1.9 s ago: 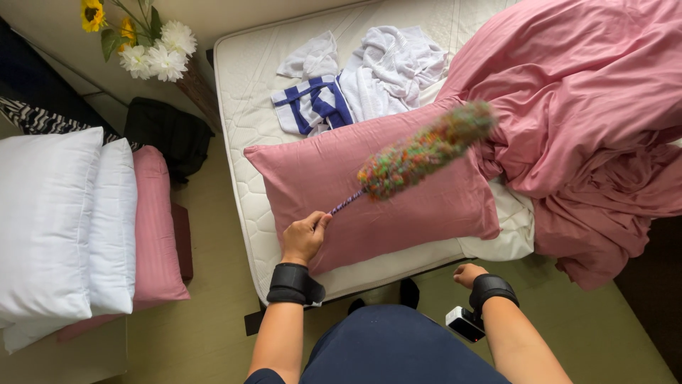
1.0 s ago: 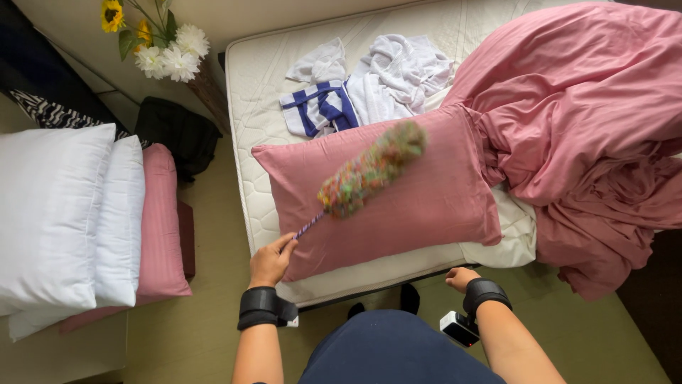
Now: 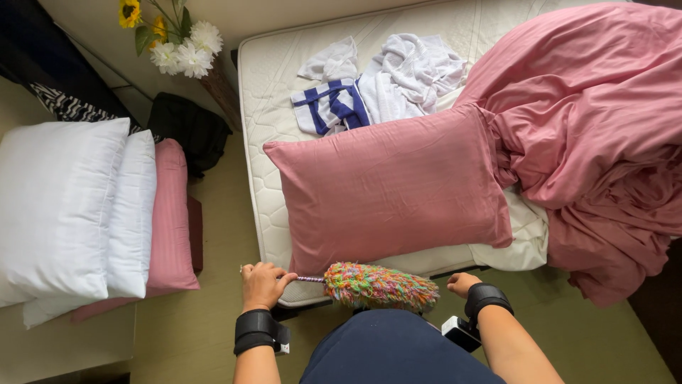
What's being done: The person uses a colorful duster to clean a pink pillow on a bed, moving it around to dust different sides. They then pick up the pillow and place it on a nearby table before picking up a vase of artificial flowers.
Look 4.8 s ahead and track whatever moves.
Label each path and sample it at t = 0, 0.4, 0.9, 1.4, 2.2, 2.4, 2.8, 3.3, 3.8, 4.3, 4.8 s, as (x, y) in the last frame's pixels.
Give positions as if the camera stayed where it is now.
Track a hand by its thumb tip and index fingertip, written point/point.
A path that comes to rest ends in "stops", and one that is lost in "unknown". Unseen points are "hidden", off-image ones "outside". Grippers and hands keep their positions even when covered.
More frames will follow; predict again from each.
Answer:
multicolored fluffy duster: (371, 286) (359, 192) (370, 183) (403, 240) (331, 214) (317, 277) (304, 233) (282, 228) (251, 244) (241, 262) (278, 215)
left hand: (296, 275)/(285, 276) (283, 239)/(274, 248) (287, 232)/(278, 239) (309, 255)/(299, 258) (244, 239)/(233, 245) (240, 260)/(228, 260) (217, 243)/(209, 248) (194, 252)/(185, 259) (161, 269)/(151, 275) (152, 273)/(138, 278) (189, 236)/(180, 241)
right hand: (448, 286)/(449, 282) (451, 275)/(455, 251) (447, 264)/(456, 231) (453, 276)/(458, 274) (417, 246)/(432, 226) (402, 256)/(413, 239) (398, 273)/(397, 248) (385, 265)/(385, 236) (372, 258)/(368, 230) (375, 263)/(370, 235) (377, 265)/(373, 237)

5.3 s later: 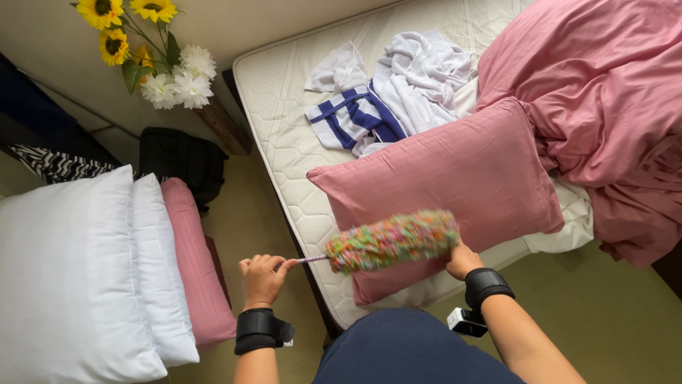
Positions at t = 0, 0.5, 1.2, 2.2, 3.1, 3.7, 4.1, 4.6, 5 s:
multicolored fluffy duster: (384, 242) (403, 226) (453, 146) (504, 231) (508, 148) (467, 150) (303, 221) (455, 177) (411, 224)
left hand: (295, 262)/(282, 265) (317, 246)/(303, 251) (376, 210)/(371, 206) (429, 267)/(424, 259) (440, 213)/(434, 208) (407, 233)/(403, 223) (317, 305)/(308, 299) (386, 261)/(383, 250) (353, 314)/(347, 306)
right hand: (447, 260)/(445, 233) (448, 256)/(437, 232) (485, 193)/(491, 159) (510, 236)/(495, 222) (515, 249)/(503, 223) (498, 209)/(491, 190) (480, 221)/(464, 194) (479, 226)/(461, 200) (477, 229)/(462, 202)

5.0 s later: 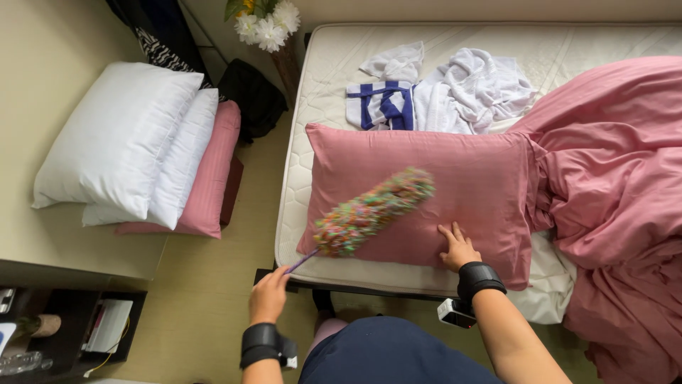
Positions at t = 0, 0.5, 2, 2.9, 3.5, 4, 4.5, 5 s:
multicolored fluffy duster: (367, 217) (315, 197) (289, 133) (424, 107) stops
pink pillow: (420, 198) (420, 198) (420, 198) (395, 185) (410, 200) (385, 233) (290, 235) (125, 150)
left hand: (287, 274)/(286, 266) (263, 277)/(257, 276) (238, 189)/(232, 191) (307, 166)/(289, 152) (318, 226)/(300, 225) (294, 224)/(293, 229) (216, 230)/(216, 236) (84, 225)/(94, 218)
right hand: (442, 257)/(440, 227) (441, 257)/(440, 226) (440, 254)/(445, 233) (484, 234)/(504, 226) (498, 241)/(504, 257) (487, 287)/(482, 313) (419, 285)/(424, 298) (328, 154)/(352, 156)

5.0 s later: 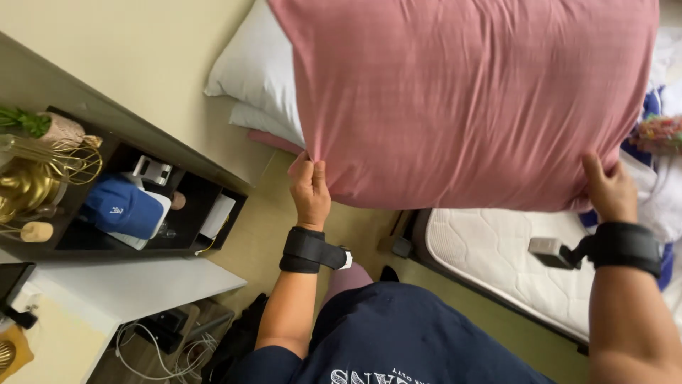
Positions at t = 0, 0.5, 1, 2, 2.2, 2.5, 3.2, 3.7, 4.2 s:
pink pillow: (464, 96) (337, 34) (288, 3) (291, 52) (232, 33) stops
vase of artificial sunflowers and white flowers: (521, 26) (521, 26) (521, 26) (521, 26) (521, 26) (521, 26) (521, 26) outside outside
left hand: (322, 162)/(322, 154) (250, 153)/(251, 146) (254, 138)/(253, 132) (265, 178)/(252, 148) (281, 150)/(260, 121) (332, 72)/(325, 35) (400, 90)/(396, 88) (393, 91)/(391, 89) (396, 77)/(394, 58)
right hand: (586, 159)/(598, 167) outside outside (361, 96)/(334, 57) (361, 94)/(336, 56) (347, 73)/(324, 36) (473, 56)/(473, 56) (449, 29)/(455, 28) (419, 4)/outside

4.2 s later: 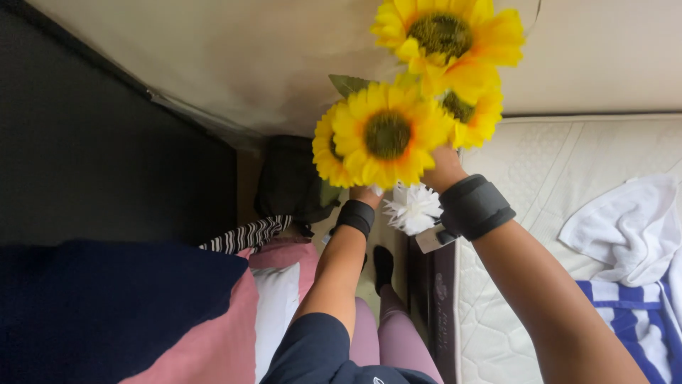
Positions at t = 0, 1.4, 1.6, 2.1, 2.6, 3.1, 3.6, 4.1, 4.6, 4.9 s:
vase of artificial sunflowers and white flowers: (410, 144) (444, 304) (455, 337) outside outside outside outside outside outside outside
left hand: (380, 182)/(375, 161) (351, 305)/(357, 277) (354, 337)/(361, 308) outside outside outside outside outside outside outside
right hand: (395, 154)/(394, 129) (445, 284)/(449, 254) (455, 321)/(463, 287) outside/(482, 370) outside outside outside outside outside outside

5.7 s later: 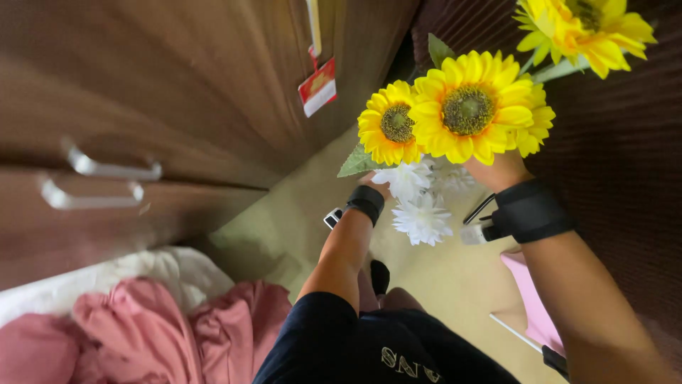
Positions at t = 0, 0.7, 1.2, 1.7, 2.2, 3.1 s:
vase of artificial sunflowers and white flowers: (448, 139) (445, 147) (451, 122) (477, 179) (477, 179) hidden
left hand: (397, 190)/(397, 185) (409, 170)/(410, 155) (359, 218)/(365, 213) (259, 367)/(263, 357) outside outside
right hand: (438, 134)/(444, 103) (455, 134)/(465, 100) (451, 156)/(465, 144) (419, 280)/(419, 270) (279, 380)/(281, 365) outside

